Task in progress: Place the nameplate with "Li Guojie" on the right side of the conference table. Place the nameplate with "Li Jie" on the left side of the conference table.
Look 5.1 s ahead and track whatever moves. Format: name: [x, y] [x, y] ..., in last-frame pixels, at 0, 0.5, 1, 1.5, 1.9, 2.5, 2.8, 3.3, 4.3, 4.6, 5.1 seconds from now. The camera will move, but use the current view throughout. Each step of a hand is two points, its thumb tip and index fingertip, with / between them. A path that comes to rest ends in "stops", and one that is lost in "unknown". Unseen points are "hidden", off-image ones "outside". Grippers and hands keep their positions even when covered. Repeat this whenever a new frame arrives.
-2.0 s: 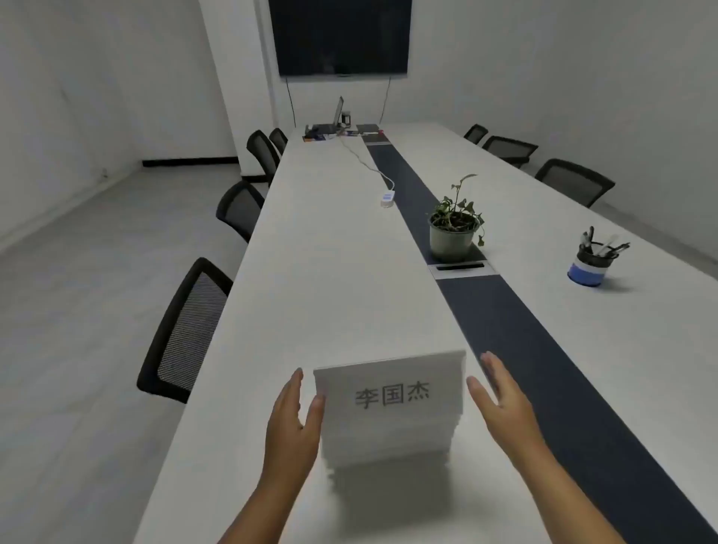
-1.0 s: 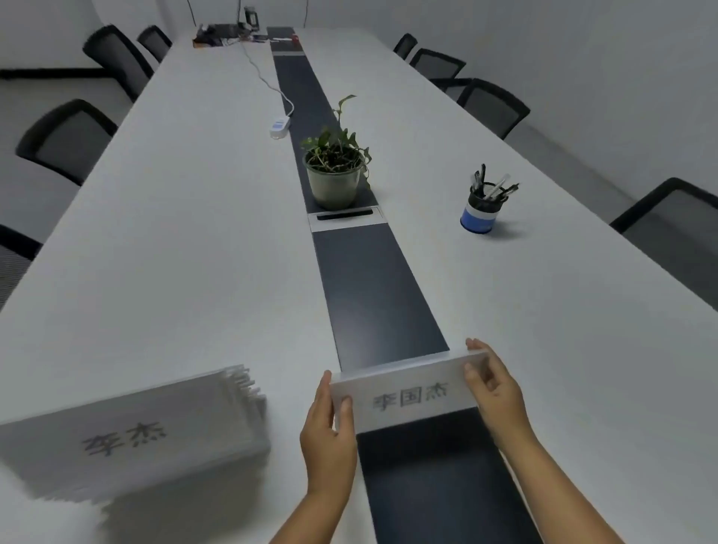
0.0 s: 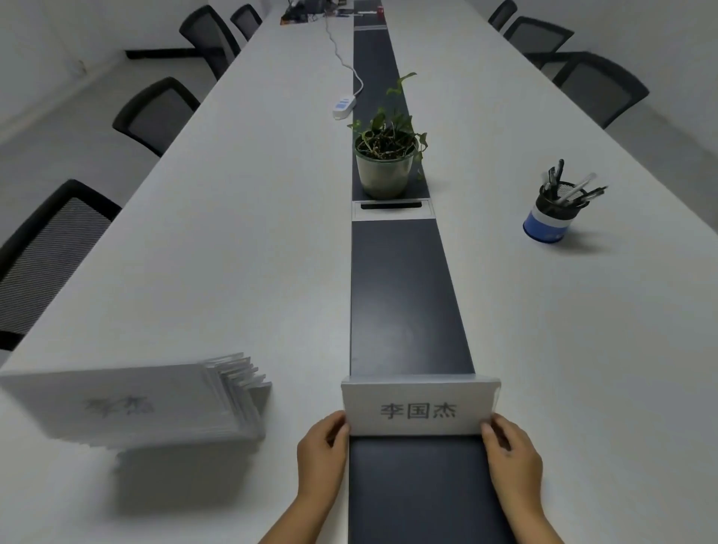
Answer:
white nameplate 李国杰 (Li Guojie): [420, 408] [435, 410] stops
white nameplate 李杰 (Li Jie): [121, 404] [121, 404] [121, 404] [109, 435] outside hidden hidden hidden outside outside outside
stack of white nameplates including 余世芬 (Yu Shifen): [140, 412] [140, 412] [140, 412] [128, 443] outside hidden outside outside outside outside outside
left hand: [345, 425]/[357, 410] [335, 439]/[328, 411] [63, 450]/[3, 421] [57, 457]/[83, 375] outside outside unknown
right hand: [483, 428]/[484, 415] [478, 431]/[492, 416] [198, 426]/[258, 358] [149, 460]/[208, 390] outside unknown

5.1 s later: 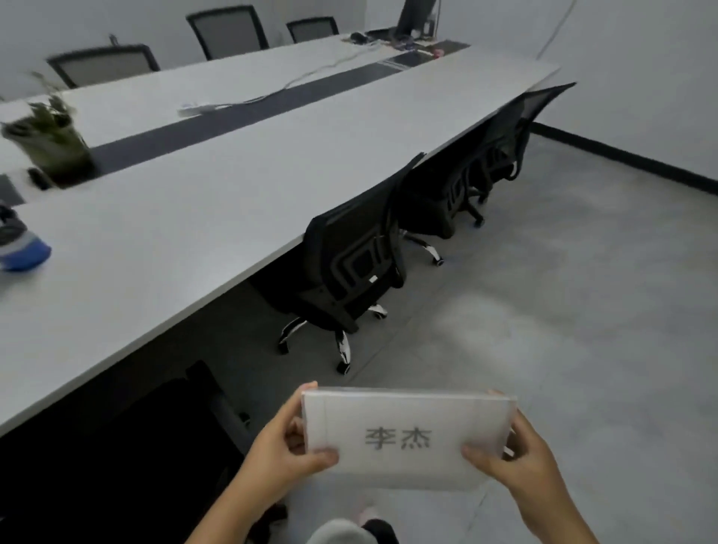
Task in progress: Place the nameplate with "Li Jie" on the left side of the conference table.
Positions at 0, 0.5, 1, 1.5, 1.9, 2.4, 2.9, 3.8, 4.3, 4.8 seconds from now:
white nameplate 李杰 (Li Jie): [402, 436] [257, 241] [141, 184] [126, 167] [106, 144] outside outside outside outside outside
stack of white nameplates including 余世芬 (Yu Shifen): [402, 442] [272, 291] [174, 234] [172, 213] [162, 222] stops
left hand: [337, 460]/[316, 382] [232, 286]/[188, 266] [120, 218]/[73, 207] [114, 203]/[77, 189] [79, 169]/[46, 164] outside outside outside outside outside
right hand: [452, 450]/[476, 392] [295, 237]/[287, 216] [185, 185]/[175, 169] [169, 167]/[162, 154] [168, 165]/[154, 146] outside outside/[6, 268] outside/[12, 295] outside/[12, 295] [7, 284]/[27, 286]

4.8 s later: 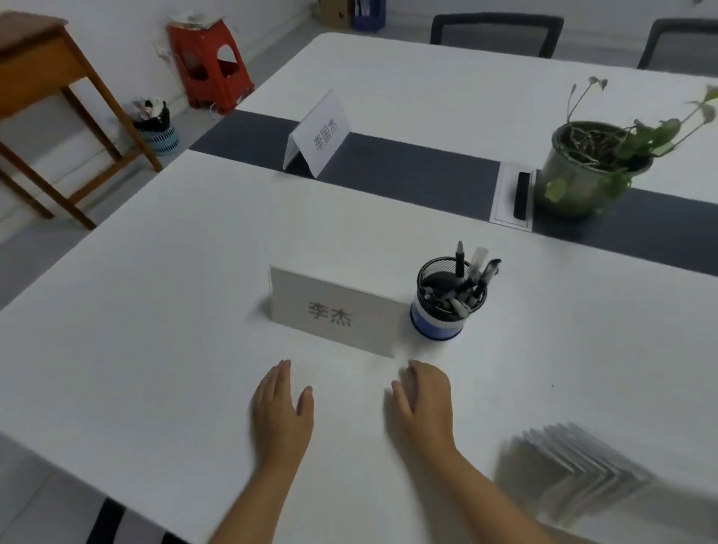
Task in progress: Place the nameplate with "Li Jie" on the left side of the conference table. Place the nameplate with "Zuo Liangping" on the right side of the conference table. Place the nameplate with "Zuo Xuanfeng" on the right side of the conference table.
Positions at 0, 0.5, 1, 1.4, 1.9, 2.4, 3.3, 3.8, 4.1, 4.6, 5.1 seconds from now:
white nameplate 左亮平 (Zuo Liangping): [691, 503] [691, 503] [698, 505] outside outside outside outside outside stops
stack of white nameplates including 余世芬 (Yu Shifen): [606, 482] [606, 482] [606, 482] [606, 482] [606, 482] [606, 482] [606, 482] [606, 482] [606, 482] [655, 500] outside
left hand: [306, 385]/[284, 364] [505, 535]/[497, 481] outside outside outside outside outside outside outside [609, 511]/[570, 427] outside
right hand: [393, 377]/[404, 361] outside outside outside outside outside outside outside outside outside outside

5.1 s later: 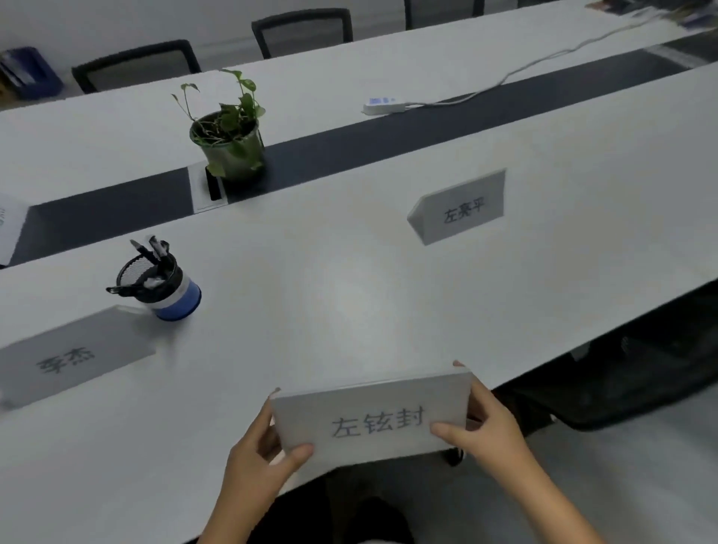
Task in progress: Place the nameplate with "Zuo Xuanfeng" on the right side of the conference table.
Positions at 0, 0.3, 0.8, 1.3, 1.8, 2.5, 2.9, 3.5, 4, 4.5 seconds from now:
white nameplate 左铉封 (Zuo Xuanfeng): [376, 421] outside outside outside outside outside outside outside outside outside
stack of white nameplates including 余世芬 (Yu Shifen): [376, 425] outside outside outside outside outside outside outside stops
left hand: [310, 453]/[288, 394] outside/[465, 486] outside outside outside outside outside outside outside outside/[702, 112]
right hand: [429, 431]/[447, 361] outside outside outside outside outside outside outside outside outside

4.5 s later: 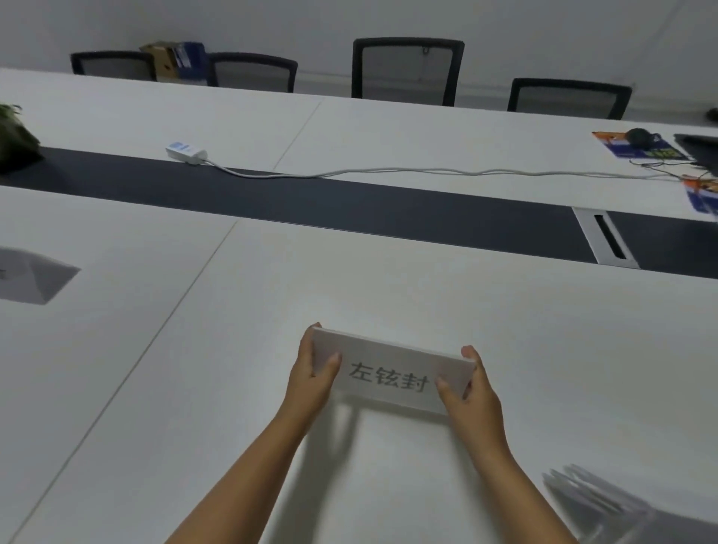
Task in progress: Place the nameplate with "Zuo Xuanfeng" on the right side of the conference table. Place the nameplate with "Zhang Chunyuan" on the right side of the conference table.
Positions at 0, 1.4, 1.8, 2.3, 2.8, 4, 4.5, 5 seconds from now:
white nameplate 左铉封 (Zuo Xuanfeng): [389, 376] [404, 355] [397, 350] stops
left hand: [339, 350]/[325, 317] [342, 367]/[347, 356] [342, 464]/[329, 427] outside/[593, 496] outside/[636, 482] outside outside [703, 385]/[682, 364]
right hand: [434, 377]/[459, 343] [461, 379]/[466, 371] [462, 419]/[469, 416] outside outside outside outside outside

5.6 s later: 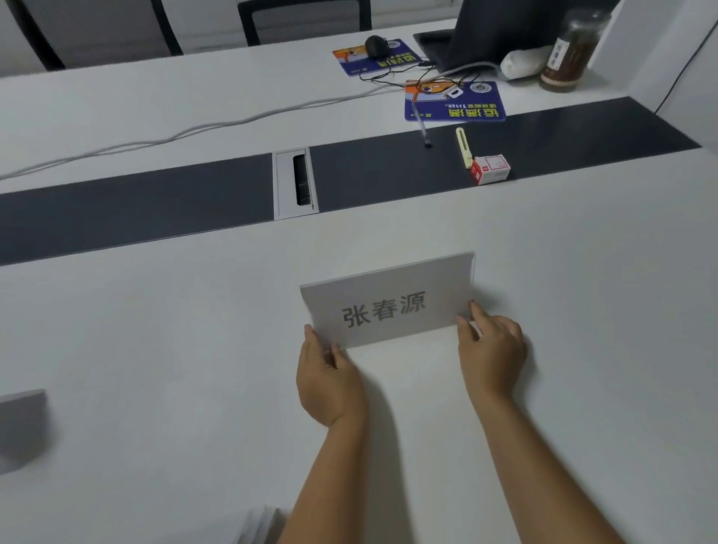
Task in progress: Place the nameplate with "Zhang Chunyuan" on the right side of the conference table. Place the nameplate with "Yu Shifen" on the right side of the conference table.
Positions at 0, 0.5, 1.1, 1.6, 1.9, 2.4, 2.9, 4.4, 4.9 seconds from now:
stack of white nameplates including 余世芬 (Yu Shifen): [230, 531] [230, 531] [230, 531] outside hidden hidden hidden outside outside
left hand: [331, 347]/[305, 321] [379, 453]/[358, 412] outside outside unknown
right hand: [461, 321]/[471, 308] [481, 442]/[495, 417] outside outside unknown

